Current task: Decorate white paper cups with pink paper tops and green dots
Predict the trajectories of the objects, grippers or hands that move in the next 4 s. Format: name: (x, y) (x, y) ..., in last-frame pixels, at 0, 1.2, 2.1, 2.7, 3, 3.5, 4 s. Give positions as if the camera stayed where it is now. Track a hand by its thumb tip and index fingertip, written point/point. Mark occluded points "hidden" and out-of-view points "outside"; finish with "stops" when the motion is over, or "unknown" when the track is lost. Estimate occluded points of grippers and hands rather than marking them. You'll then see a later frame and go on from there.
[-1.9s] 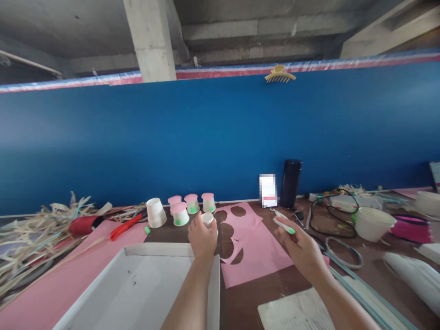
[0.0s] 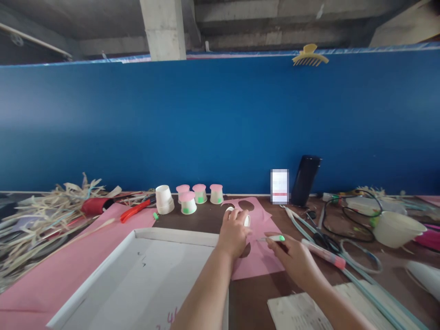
white paper cup with green dot: (239, 218) (241, 221) (241, 220) (222, 213) (216, 210) stops
white marker with green end: (274, 238) (266, 243) (284, 231) (324, 221) (318, 220) (322, 226) (326, 233)
left hand: (249, 232)/(253, 236) (250, 238)/(250, 242) (251, 235)/(251, 240) (222, 209)/(213, 201) (221, 211)/(214, 200) (220, 213)/(214, 202) (226, 212)/(223, 201)
right hand: (268, 238)/(265, 236) (264, 243)/(259, 239) (281, 233)/(278, 224) (310, 230)/(303, 221) (310, 234)/(302, 222) (305, 238)/(300, 228) (346, 230)/(339, 225)

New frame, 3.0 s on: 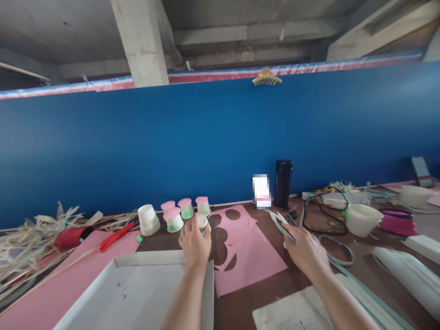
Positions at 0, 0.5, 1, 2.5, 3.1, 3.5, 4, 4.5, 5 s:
white marker with green end: (283, 223) (286, 229) (289, 236) stops
black-handled scissors: (304, 239) (304, 239) (304, 239) (303, 217) (298, 218) (290, 222) (271, 243) (276, 236) (291, 224)
pink paper sheet with round cutouts: (244, 248) (244, 248) (244, 248) (246, 248) (245, 249) (247, 252) (239, 241) (240, 227) (255, 232)
left hand: (205, 224)/(197, 214) (204, 227)/(198, 216) (209, 225)/(205, 214) (229, 244)/(229, 242) (227, 240)/(222, 243) (225, 237)/(226, 243) (219, 220)/(220, 225) (220, 218)/(223, 226) (232, 220)/(243, 226)
right hand: (289, 235)/(282, 224) (286, 239)/(282, 231) (318, 227)/(314, 223) (304, 219)/(303, 214) (295, 220)/(290, 210) (288, 222)/(283, 212) (263, 244)/(261, 241) (257, 232)/(264, 233) (276, 225)/(279, 213)

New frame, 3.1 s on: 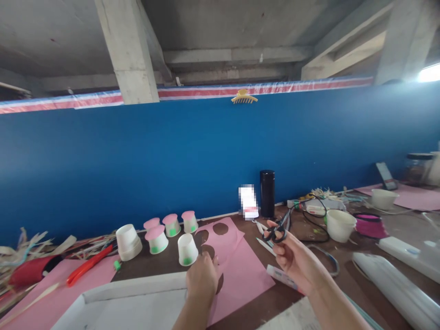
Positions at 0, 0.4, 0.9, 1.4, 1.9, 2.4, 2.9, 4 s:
black-handled scissors: (278, 230) (271, 235) (255, 259) (260, 250) (272, 236) (290, 234) (249, 256) (230, 282)
pink paper sheet with round cutouts: (234, 266) (235, 269) (226, 258) (225, 242) (240, 247) (231, 228) (217, 223) (211, 222)
left hand: (214, 257)/(209, 261) (211, 255)/(213, 262) (204, 237)/(206, 242) (204, 235)/(207, 243) (215, 237)/(228, 242) (221, 239)/(222, 240) (213, 238)/(213, 236) (205, 238)/(202, 236)
right hand: (276, 232)/(272, 222) (270, 235)/(266, 224) (247, 261)/(246, 256) (242, 248)/(250, 247) (258, 239)/(262, 225) (284, 224)/(290, 217) (238, 262)/(237, 246) (219, 285)/(218, 284)

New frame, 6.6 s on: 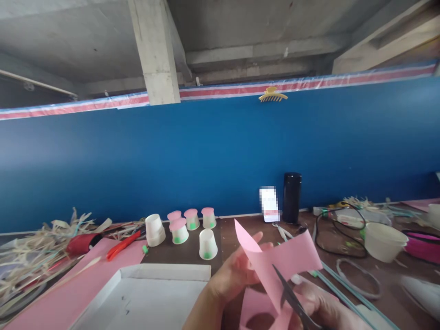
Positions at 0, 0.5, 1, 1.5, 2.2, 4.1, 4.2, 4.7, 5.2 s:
black-handled scissors: hidden (288, 263) (283, 257) (283, 256) (282, 253) stops
pink paper sheet with round cutouts: (274, 264) (251, 270) (252, 264) (250, 266) (253, 271) (254, 273) (254, 273) stops
left hand: (259, 269)/(260, 237) (233, 243)/(235, 241) (233, 243)/(236, 242) (233, 242)/(236, 241) (237, 244)/(239, 242) (238, 245)/(239, 246) (237, 245)/(239, 244) stops

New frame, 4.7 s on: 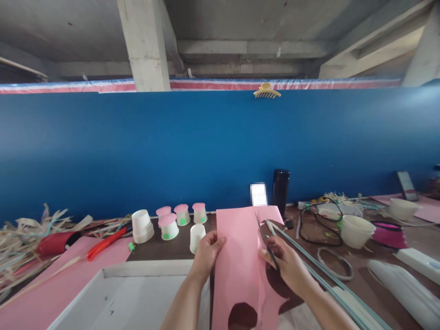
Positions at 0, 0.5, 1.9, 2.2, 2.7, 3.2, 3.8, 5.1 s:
pink paper sheet with round cutouts: (241, 263) (241, 265) (238, 260) (236, 260) (237, 258) (237, 258) (234, 255) (232, 255)
left hand: (226, 236)/(227, 235) (228, 238)/(227, 237) (221, 233)/(220, 227) (215, 229)/(216, 226) (214, 230)/(216, 228) (215, 228)/(217, 225) (214, 228)/(214, 225) (213, 228)/(214, 232)

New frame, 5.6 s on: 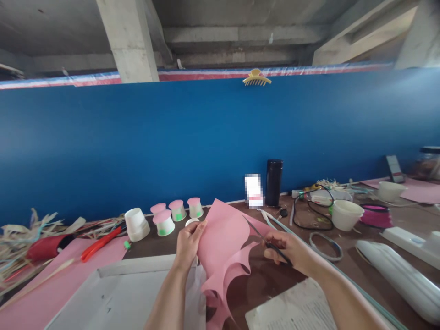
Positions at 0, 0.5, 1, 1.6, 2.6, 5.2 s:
black-handled scissors: (271, 246) (272, 246) (271, 245) (273, 248) (265, 246) (257, 248)
pink paper sheet with round cutouts: (224, 246) (225, 246) (224, 246) (223, 246) (212, 253) hidden
left hand: (206, 221)/(207, 227) (207, 223)/(209, 227) (206, 223)/(208, 224) (202, 217)/(203, 218) (265, 250)/(265, 273) unknown
right hand: (263, 250)/(264, 249) (263, 253)/(265, 251) (263, 253)/(264, 250) (265, 256)/(267, 251) (256, 249)/(259, 248) (246, 246)/(250, 250)

